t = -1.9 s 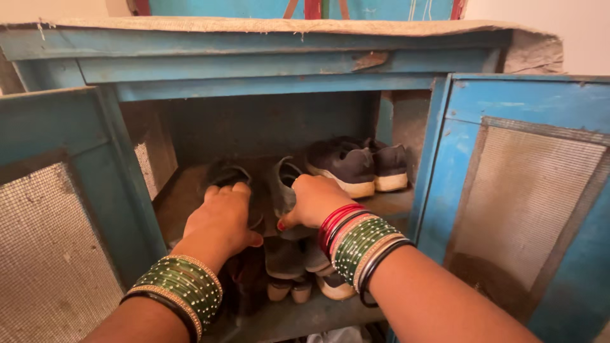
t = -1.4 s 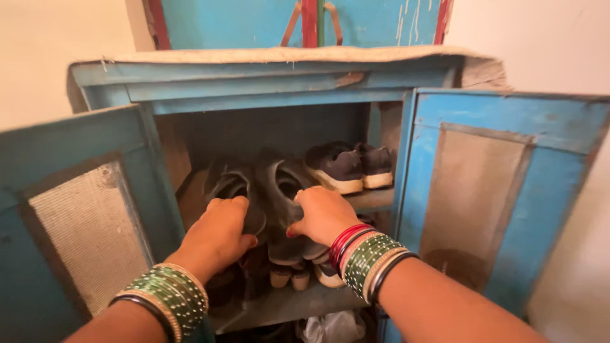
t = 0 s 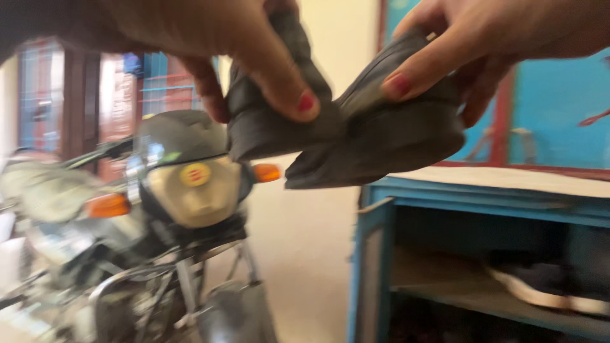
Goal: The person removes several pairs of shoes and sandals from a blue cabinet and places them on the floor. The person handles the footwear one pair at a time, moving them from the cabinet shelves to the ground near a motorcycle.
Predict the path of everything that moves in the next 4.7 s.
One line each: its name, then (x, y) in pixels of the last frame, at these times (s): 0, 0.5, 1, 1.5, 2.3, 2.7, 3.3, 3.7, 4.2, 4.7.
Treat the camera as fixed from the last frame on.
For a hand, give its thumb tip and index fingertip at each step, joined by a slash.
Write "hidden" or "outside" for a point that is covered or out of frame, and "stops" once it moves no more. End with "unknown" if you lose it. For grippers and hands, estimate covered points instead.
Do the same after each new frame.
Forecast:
black slip-on shoe: (276, 98) (91, 320) outside outside outside hidden hidden hidden hidden hidden
black slip-on shoe: (384, 126) (184, 295) outside outside outside hidden hidden hidden hidden hidden
dark sneaker with cream sole: (529, 279) (529, 279) (529, 279) (529, 279) (529, 279) (529, 279) (529, 279) (529, 279) (592, 293) (566, 285)
dark sneaker with cream sole: (589, 288) (589, 288) (589, 288) (589, 288) (589, 288) (589, 288) (589, 288) outside outside outside
left hand: (305, 120)/(277, 84) (125, 320)/(122, 293) outside outside (226, 333)/(232, 296) (367, 288)/(370, 259) (492, 276)/(480, 257) (534, 288)/(521, 274) (580, 312)/(576, 280) (587, 322)/(581, 280)
right hand: (400, 91)/(414, 62) (168, 294)/(190, 283) outside outside (226, 325)/(224, 276) (390, 270)/(387, 234) (541, 304)/(546, 266) outside/(601, 285) (609, 313)/outside (592, 314)/(599, 301)

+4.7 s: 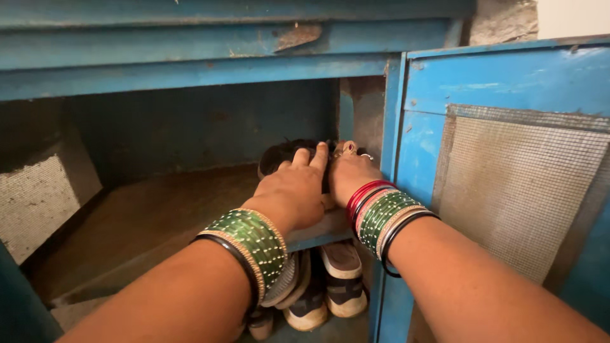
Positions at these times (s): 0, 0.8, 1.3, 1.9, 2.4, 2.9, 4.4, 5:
dark sneaker with cream sole: (291, 164) (291, 166) (246, 194) (240, 193) (239, 203) (240, 195) hidden hidden
dark sneaker with cream sole: (351, 157) (339, 156) (325, 163) (301, 203) (295, 203) (300, 192) hidden hidden
left hand: (326, 206)/(316, 143) (300, 190)/(295, 165) (273, 217)/(245, 190) (273, 228)/(251, 205) (275, 246)/(240, 207) (277, 261)/(246, 210) unknown
right hand: (333, 183)/(339, 162) (336, 183)/(336, 170) (331, 184)/(336, 169) (292, 210)/(307, 189) (287, 244)/(298, 206) (300, 237)/(300, 208) unknown

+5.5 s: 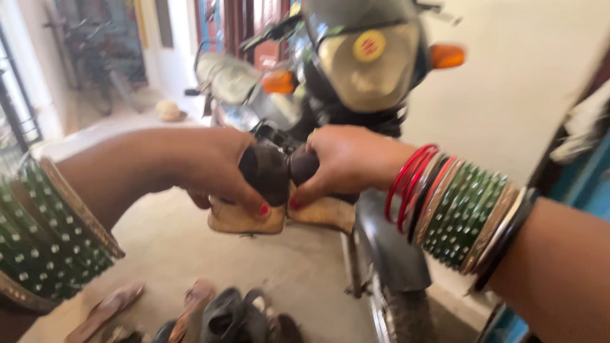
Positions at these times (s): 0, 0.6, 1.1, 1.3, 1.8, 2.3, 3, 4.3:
dark sneaker with cream sole: (253, 189) (121, 294) (45, 341) outside outside hidden hidden hidden
dark sneaker with cream sole: (316, 186) (184, 284) (112, 338) outside outside hidden hidden hidden
left hand: (268, 215)/(260, 190) (133, 302)/(130, 286) (52, 327)/(56, 283) (89, 292)/(68, 284) (165, 271)/(164, 245) (364, 192)/(355, 167) outside outside
right hand: (298, 208)/(320, 180) (163, 316)/(184, 281) outside/(104, 270) outside/(118, 264) (191, 276)/(204, 205) (366, 153)/(378, 89) outside outside

